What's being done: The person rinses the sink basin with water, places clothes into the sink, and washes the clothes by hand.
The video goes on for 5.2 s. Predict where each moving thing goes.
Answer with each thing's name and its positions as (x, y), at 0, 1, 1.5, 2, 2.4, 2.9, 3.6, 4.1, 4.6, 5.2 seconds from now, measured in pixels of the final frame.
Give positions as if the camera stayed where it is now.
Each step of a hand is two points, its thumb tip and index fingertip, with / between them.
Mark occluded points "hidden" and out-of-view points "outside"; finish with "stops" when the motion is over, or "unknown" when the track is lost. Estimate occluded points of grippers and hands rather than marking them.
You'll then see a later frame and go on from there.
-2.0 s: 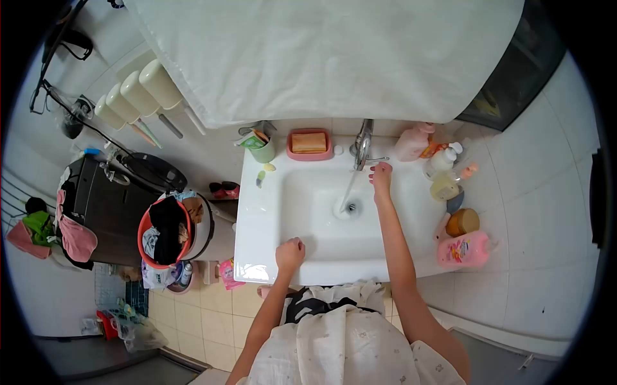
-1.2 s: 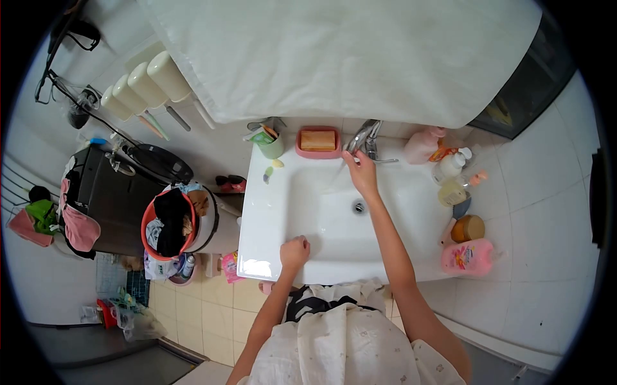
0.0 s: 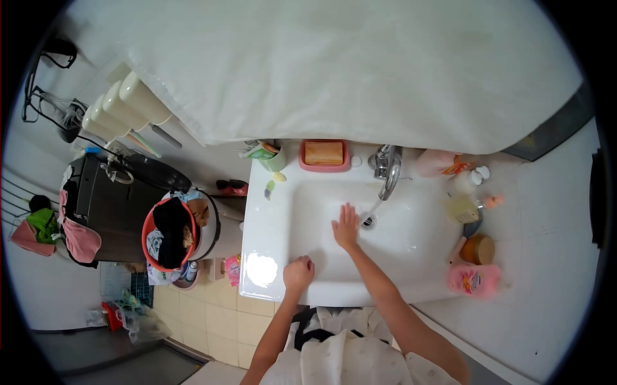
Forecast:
right hand: (333, 222)/(343, 206) (359, 206)/(378, 202) (360, 245)/(365, 228) (334, 213)/(350, 203) (356, 246)/(359, 228) (354, 187)/(373, 189) (383, 243)/(385, 226) (397, 247)/(398, 232) (305, 258)/(306, 238) (363, 234)/(366, 224)

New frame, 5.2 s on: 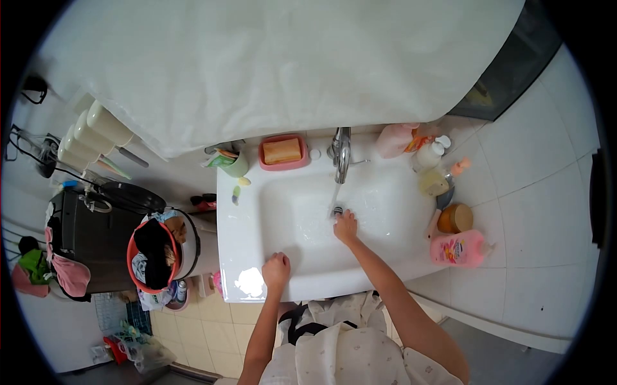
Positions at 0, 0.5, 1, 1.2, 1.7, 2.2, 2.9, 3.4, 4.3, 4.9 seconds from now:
right hand: (336, 224)/(337, 214) (361, 156)/(363, 164) (347, 183)/(350, 185) (336, 211)/(338, 209) (336, 212)/(340, 210) (337, 213)/(339, 211) (337, 215)/(340, 209) (342, 224)/(341, 213) (333, 221)/(340, 206) (331, 228)/(339, 211)

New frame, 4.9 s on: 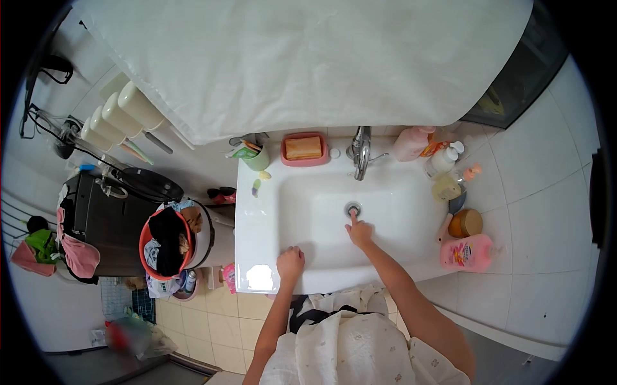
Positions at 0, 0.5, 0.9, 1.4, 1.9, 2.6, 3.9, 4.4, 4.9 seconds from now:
right hand: (345, 227)/(354, 210) (374, 163)/(381, 160) (380, 150)/(379, 156) (380, 153)/(378, 158) (379, 154)/(378, 157) (378, 155)/(378, 159) (314, 248)/(314, 246) (209, 269)/(206, 261) (173, 246)/(186, 224)

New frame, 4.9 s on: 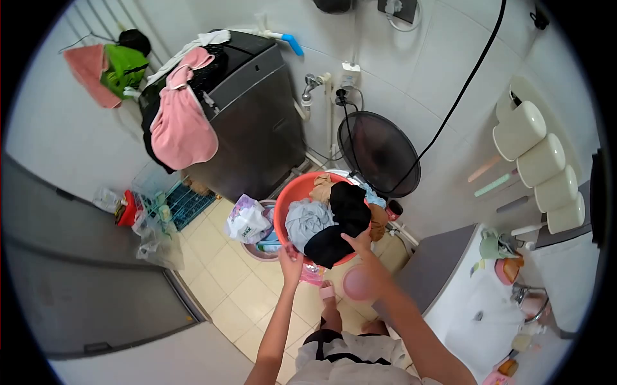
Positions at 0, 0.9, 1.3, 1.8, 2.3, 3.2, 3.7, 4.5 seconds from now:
black garment: (341, 223) (344, 231) (373, 281) (486, 358) outside (488, 342) (499, 352) (494, 348)
light blue garment: (308, 221) (294, 216) (309, 248) (389, 295) (498, 337) (468, 315) (474, 314) (474, 314)
beige garment: (322, 189) (322, 189) (358, 222) (461, 283) (527, 350) (492, 324) (507, 335) (507, 335)
cream garment with blue spots: hidden hidden (359, 210) (433, 291) (483, 355) (439, 310) (442, 310) (492, 337)
left hand: (301, 253)/(290, 244) (293, 224)/(303, 218) (303, 265)/(316, 238) (379, 336)/(399, 301) (472, 364)/(489, 341) (469, 331)/(456, 324) (435, 318)/(442, 306) (501, 350)/(510, 341)
right hand: (342, 235)/(369, 223) (352, 228)/(351, 219) (377, 292)/(384, 250) outside/(502, 348) outside/(523, 373) (485, 350)/(487, 344) (510, 350)/(509, 352) (485, 359)/(507, 339)

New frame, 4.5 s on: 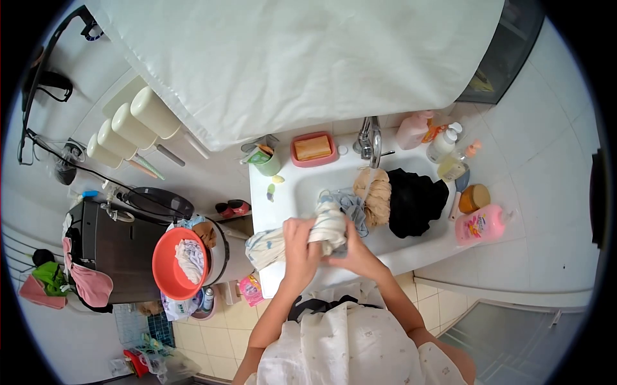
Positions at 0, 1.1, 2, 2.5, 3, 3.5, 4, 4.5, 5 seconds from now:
cream garment with blue spots: (301, 236) (299, 246) (296, 251) stops
white garment: (185, 263) (185, 263) (185, 263) (185, 263) (185, 263) (186, 262) (161, 263) (170, 248) (335, 239)
pale lavender printed garment: (196, 256) (196, 256) (196, 256) (196, 256) (196, 256) (199, 251) (172, 250) (199, 216) (283, 242)
left hand: (315, 239)/(316, 221) (343, 244)/(343, 234) (327, 294)/(339, 283) outside (95, 315)/(92, 303) (100, 278)/(102, 278) (86, 289)/(89, 286) (176, 264)/(176, 260) (299, 262)/(293, 240)
right hand: (327, 258)/(339, 214) (381, 206)/(386, 192) (347, 226)/(348, 212) (240, 270)/(235, 267) (195, 281)/(190, 271) (194, 277)/(196, 265) (166, 269)/(168, 258) (179, 278)/(187, 251) (342, 259)/(350, 240)

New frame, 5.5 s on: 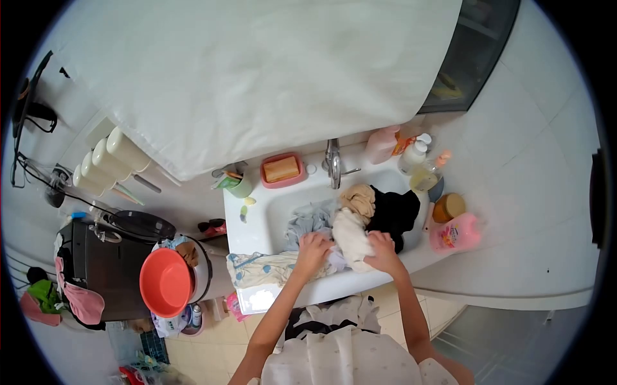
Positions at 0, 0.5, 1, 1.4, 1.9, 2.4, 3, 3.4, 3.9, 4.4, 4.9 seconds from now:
light blue garment: (308, 222) (304, 221) (306, 226) (303, 231) (302, 232) (301, 230) (301, 225) (299, 232) stops
white garment: (353, 239) (336, 235) (328, 239) stops
pale lavender printed garment: (334, 260) (348, 254) stops
left hand: (327, 252)/(331, 244) (318, 232)/(313, 218) (325, 241)/(315, 244) (321, 244)/(309, 246) (321, 242)/(309, 248) (321, 242)/(311, 246) (325, 242)/(326, 234) (322, 240)/(315, 243) stops
right hand: (366, 258)/(369, 240) (329, 250)/(337, 220) (331, 251)/(333, 233) (325, 245)/(329, 232) stops

